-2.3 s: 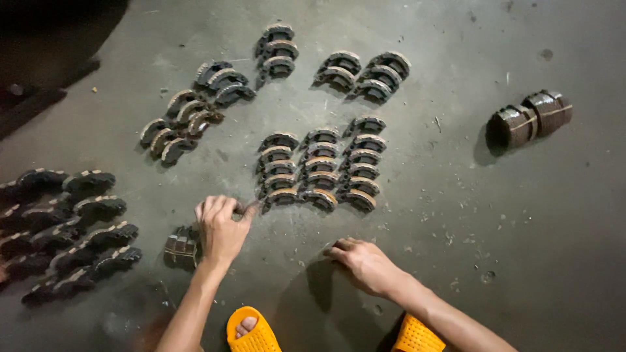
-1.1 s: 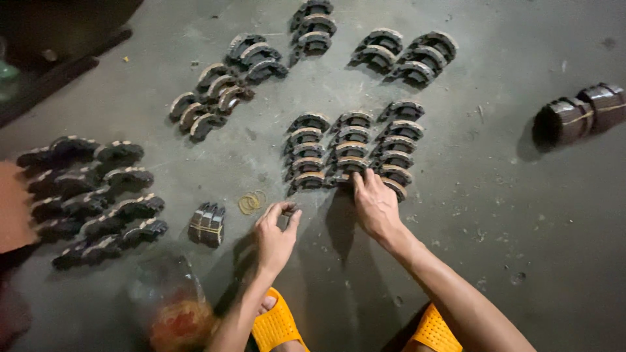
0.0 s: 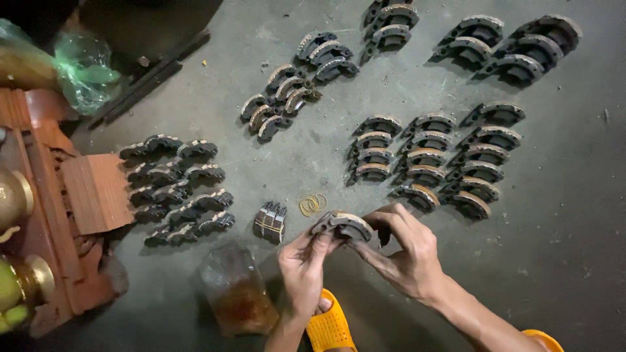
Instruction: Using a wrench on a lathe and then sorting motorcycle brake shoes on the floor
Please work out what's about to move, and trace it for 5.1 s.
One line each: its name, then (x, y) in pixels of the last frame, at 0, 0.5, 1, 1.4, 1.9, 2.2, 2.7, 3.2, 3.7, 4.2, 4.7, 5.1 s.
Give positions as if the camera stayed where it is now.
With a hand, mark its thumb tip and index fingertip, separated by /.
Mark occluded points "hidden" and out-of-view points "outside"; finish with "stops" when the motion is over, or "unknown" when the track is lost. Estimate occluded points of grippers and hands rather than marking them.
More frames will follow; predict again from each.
curved brake shoe: (344, 224) (373, 235) (380, 226) (571, 71) (503, 31) stops
curved brake shoe: (373, 172) (373, 172) (373, 172) (373, 172) (373, 172) (373, 172) (373, 185) (386, 236) (371, 231) (399, 224) (616, 28) outside
left hand: (328, 240)/(336, 228) (355, 258)/(342, 231) (356, 248)/(349, 230) (356, 256)/(352, 223) (355, 247)/(350, 218) (355, 239)/(352, 213) (347, 230)/(343, 219) (373, 257)/(362, 232) (360, 253)/(343, 222) (345, 239)/(345, 223) (333, 241)/(334, 225) (335, 238)/(337, 223)
right hand: (358, 243)/(366, 218) (367, 256)/(358, 220) (374, 245)/(361, 215) (522, 80)/(546, 64) (557, 19)/(541, 16) (549, 96)/(547, 85) (377, 203)/(375, 182) (383, 246)/(370, 212) (365, 244)/(361, 215) (388, 233)/(388, 209) (581, 44)/(591, 26) (514, 105)/(515, 97)

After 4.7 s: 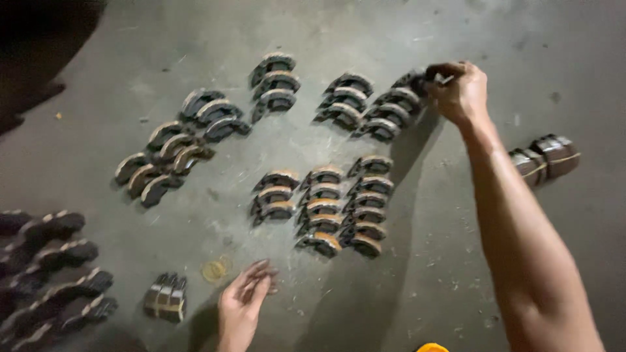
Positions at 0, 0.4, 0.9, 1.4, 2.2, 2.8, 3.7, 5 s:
curved brake shoe: (419, 80) (395, 90) stops
brake shoe with orange lining: (276, 210) (276, 210) (276, 213) (275, 272) (261, 266) (229, 275) (215, 287) (272, 241)
brake shoe with orange lining: (274, 195) (274, 195) (274, 195) (274, 195) (274, 195) (275, 245) (252, 256) (269, 203)
left hand: (266, 283)/(266, 266) (266, 280)/(267, 264) (265, 284)/(265, 268) (290, 290)/(269, 263) (276, 278)/(272, 260) (262, 281)/(253, 259) (248, 274)/(248, 258) (270, 239)/(269, 245)
right hand: (430, 83)/(433, 70) (387, 136)/(383, 131) (297, 217)/(293, 201) (293, 278)/(279, 253) (285, 279)/(278, 255) (284, 251)/(274, 230) (270, 269)/(280, 250) (285, 254)/(286, 245)

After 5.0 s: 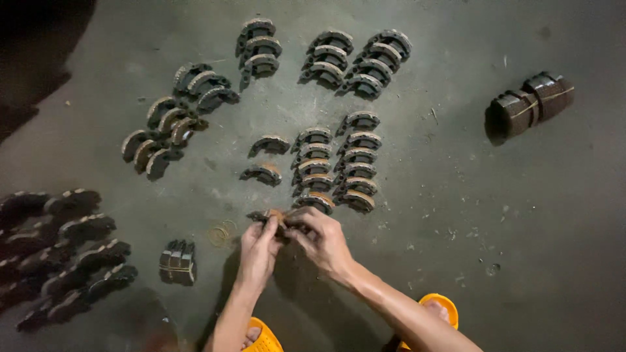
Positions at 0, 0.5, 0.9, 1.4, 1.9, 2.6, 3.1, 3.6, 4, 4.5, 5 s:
brake shoe with orange lining: (269, 218) (252, 222) (255, 230) (253, 228) (248, 238) (251, 231) (243, 241) (253, 238) (255, 240) (263, 261) (262, 271)
brake shoe with orange lining: (357, 200) (351, 206) (284, 224) (280, 230) (266, 239) (252, 247) (263, 241) (295, 220) (290, 225) (288, 231) (291, 235)
left hand: (271, 216)/(272, 222) (251, 234)/(250, 211) (255, 240)/(257, 216) (259, 239)/(260, 224) (269, 251)/(257, 231) (263, 242)/(261, 235) (258, 245)/(253, 241) (245, 244)/(257, 232) (246, 245)/(258, 238) (242, 260)/(276, 246) (243, 267)/(276, 254)
right hand: (286, 230)/(287, 221) (356, 224)/(360, 205) (310, 228)/(304, 215) (306, 234)/(300, 224) (290, 251)/(295, 224) (302, 250)/(293, 236) (302, 252)/(300, 226) (326, 221)/(320, 209) (321, 228)/(316, 215) (322, 232)/(314, 223) (324, 235)/(314, 226)

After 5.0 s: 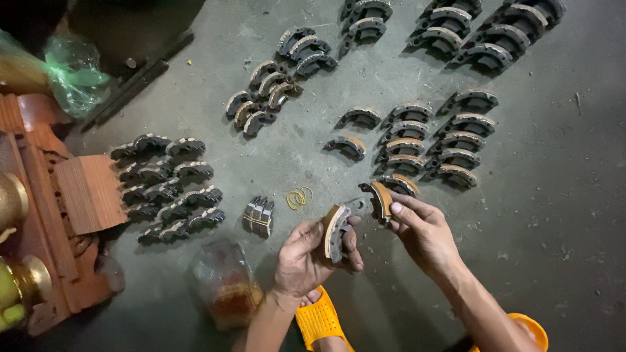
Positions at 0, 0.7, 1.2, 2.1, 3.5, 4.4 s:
brake shoe with orange lining: (337, 230) (373, 249) (335, 224) (342, 227) (334, 231) (323, 230)
brake shoe with orange lining: (379, 201) (376, 207) (380, 222) (391, 215) (367, 216) (351, 231)
left hand: (319, 222)/(353, 216) (366, 280)/(375, 252) (310, 222)/(332, 202) (312, 235)/(328, 201) (325, 214)/(351, 210) (347, 238)/(358, 221)
right hand: (397, 207)/(384, 195) (394, 214)/(382, 200) (384, 237)/(386, 215) (404, 222)/(395, 208) (395, 230)/(382, 215) (371, 275)/(367, 255)

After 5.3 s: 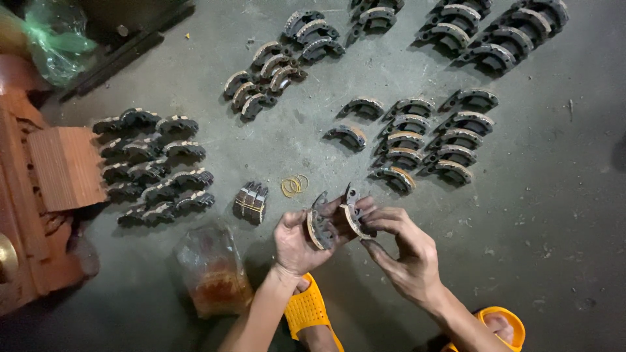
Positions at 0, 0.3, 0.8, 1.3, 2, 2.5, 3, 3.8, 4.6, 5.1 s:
brake shoe with orange lining: (317, 223) (327, 220) (345, 208) (335, 210) (316, 197) (344, 179) stops
brake shoe with orange lining: (353, 213) (362, 206) (360, 207) (348, 211) (326, 188) (349, 163) stops
brake shoe with orange lining: (394, 177) (394, 177) (394, 177) (394, 177) (394, 177) (403, 181) (367, 213) (372, 203) (360, 202) (343, 199)
brake shoe with orange lining: (407, 123) (407, 123) (407, 123) (407, 123) (407, 123) (407, 123) (436, 133) (407, 194) (376, 199) (356, 195)
brake shoe with pale edge: (471, 121) (471, 121) (471, 121) (471, 121) (471, 121) (471, 121) (471, 121) (471, 121) (502, 123) (492, 126)
left hand: (300, 215)/(347, 194) (312, 212)/(349, 195) (342, 198)/(354, 194) (347, 206)/(351, 201) (320, 201)/(333, 197) (335, 203)/(341, 193) (379, 196)/(374, 201) (378, 199)/(379, 189) (382, 210)/(379, 194) (369, 205)/(362, 195)
right hand: (365, 249)/(368, 226) (371, 236)/(373, 211) (361, 224)/(361, 206) (391, 204)/(386, 191) (325, 214)/(333, 174) (404, 187)/(407, 166) (428, 159)/(428, 149) (391, 200)/(398, 187) (503, 135)/(513, 120) (483, 125)/(491, 118)

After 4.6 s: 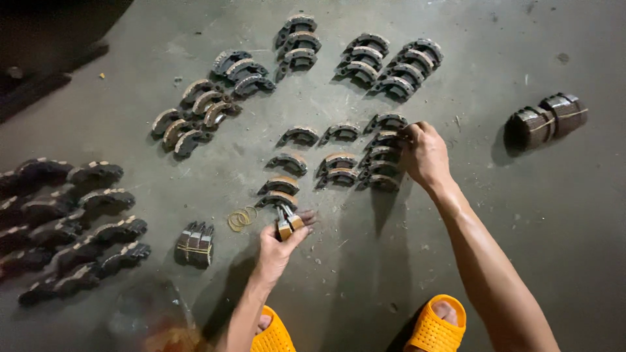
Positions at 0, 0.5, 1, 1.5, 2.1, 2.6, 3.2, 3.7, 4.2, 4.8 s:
brake shoe with orange lining: (288, 163) (288, 163) (285, 175) (270, 226) (277, 219) (283, 227) (278, 215) (409, 167) (436, 167) (447, 172)
brake shoe with orange lining: (284, 226) (271, 226) (269, 237) (265, 235) (266, 234) (271, 229) (263, 222) (407, 182) (431, 184) (443, 190)
brake shoe with orange lining: (293, 219) (275, 220) (269, 233) (264, 229) (267, 227) (277, 227) (271, 218) (408, 174) (433, 175) (447, 180)
brake shoe with pale edge: (390, 138) (374, 142) (379, 147) stops
left hand: (311, 230)/(307, 216) (299, 228)/(293, 220) (303, 239)/(295, 238) (296, 231)/(294, 228) (295, 230)/(290, 235) (298, 222)/(294, 230) (280, 202)/(282, 209) (341, 226)/(338, 203) (299, 219)/(299, 208) (292, 221)/(292, 214)
right hand: (402, 148)/(405, 135) (382, 142)/(386, 136) (307, 174)/(305, 162) (292, 226)/(288, 222) (299, 225)/(296, 210) (301, 220)/(299, 217) (280, 235)/(286, 200) (408, 200)/(413, 162) (439, 194)/(436, 156) (338, 243)/(333, 240)

